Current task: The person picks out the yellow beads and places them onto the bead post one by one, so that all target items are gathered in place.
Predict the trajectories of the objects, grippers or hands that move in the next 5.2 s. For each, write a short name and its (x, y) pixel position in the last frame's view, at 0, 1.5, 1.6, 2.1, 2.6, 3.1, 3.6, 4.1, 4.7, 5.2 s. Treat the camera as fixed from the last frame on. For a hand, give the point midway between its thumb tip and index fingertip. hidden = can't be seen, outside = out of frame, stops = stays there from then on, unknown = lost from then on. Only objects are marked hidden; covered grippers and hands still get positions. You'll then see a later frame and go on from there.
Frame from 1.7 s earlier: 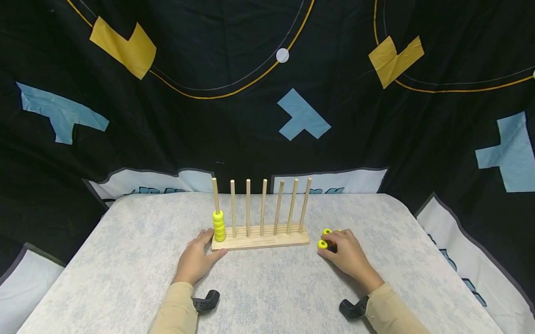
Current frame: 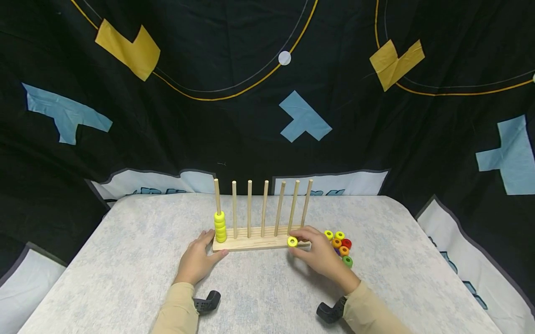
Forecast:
yellow bead: (293, 241) (260, 191) (259, 189) (250, 179) (237, 173) (220, 176) (216, 178) (216, 182) (217, 190) (219, 211)
right hand: (282, 241) (253, 192) (251, 189) (244, 179) (231, 173) (215, 176) (210, 178) (211, 182) (213, 183) (219, 182)

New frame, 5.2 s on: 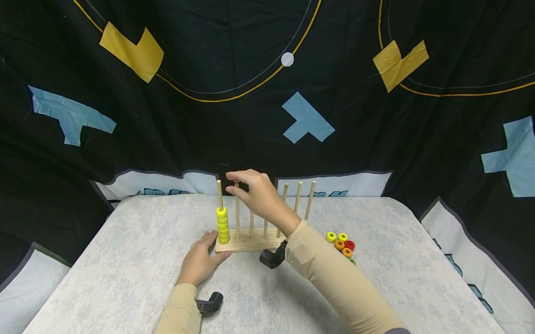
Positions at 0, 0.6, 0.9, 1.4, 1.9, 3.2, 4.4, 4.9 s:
yellow bead: (330, 238) (330, 238) (330, 238) (330, 238) hidden (330, 237) (317, 240) (300, 242)
right hand: (221, 183) (235, 215) (251, 233) (278, 243) (307, 237) (323, 236) (306, 239) (289, 240)

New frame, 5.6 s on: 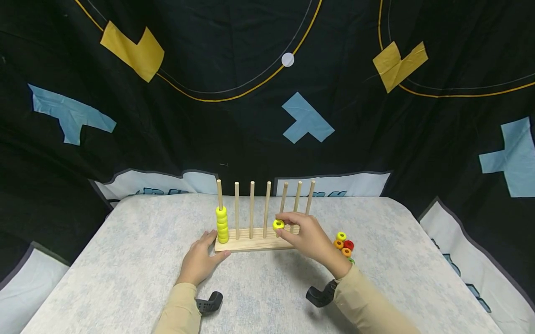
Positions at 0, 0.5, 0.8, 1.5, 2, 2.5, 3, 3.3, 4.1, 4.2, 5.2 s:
yellow bead: (278, 225) (268, 199) (262, 188) (246, 174) (225, 175) (218, 179) (220, 184) (220, 186) (221, 205) stops
right hand: (269, 224) (260, 200) (254, 187) (238, 173) (218, 174) (212, 178) (212, 184) (213, 185) (224, 190) (226, 194) (263, 242)

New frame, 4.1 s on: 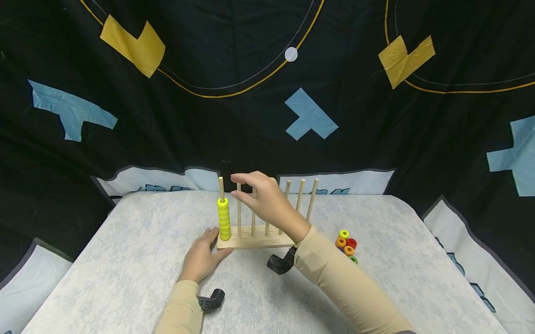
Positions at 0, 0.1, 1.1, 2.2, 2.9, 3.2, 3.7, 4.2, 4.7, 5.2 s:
yellow bead: (344, 235) (344, 235) (344, 235) (344, 235) (344, 234) (344, 232) (345, 231) (345, 229) (334, 227) (311, 234)
right hand: (226, 188) (228, 192) (265, 241) (339, 229) (335, 231) (335, 230) (335, 229) (334, 228) (323, 225) (300, 231)

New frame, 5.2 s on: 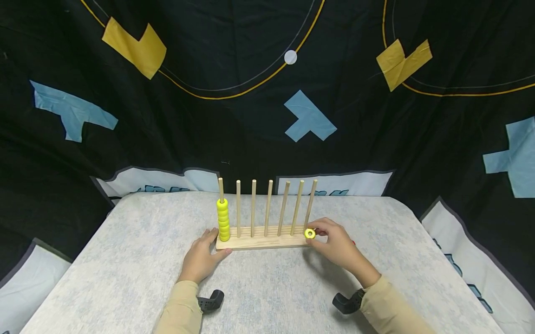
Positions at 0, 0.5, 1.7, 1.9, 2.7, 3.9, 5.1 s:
yellow bead: (310, 234) (291, 228) (261, 184) (256, 180) (230, 174) (220, 176) (221, 183)
right hand: (299, 232) (281, 228) (253, 186) (249, 182) (223, 175) (214, 176) (215, 183)

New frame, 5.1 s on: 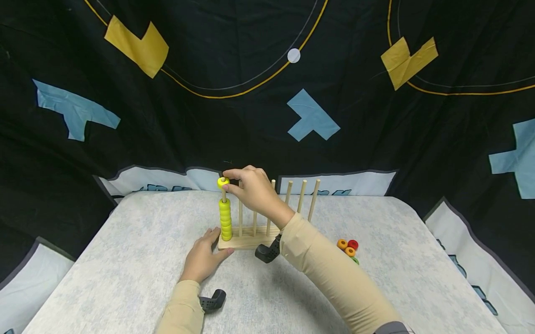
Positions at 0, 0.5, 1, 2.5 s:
yellow bead: (223, 183) (223, 186) (225, 197) (225, 197)
right hand: (218, 183) (219, 183) (220, 183) (273, 228)

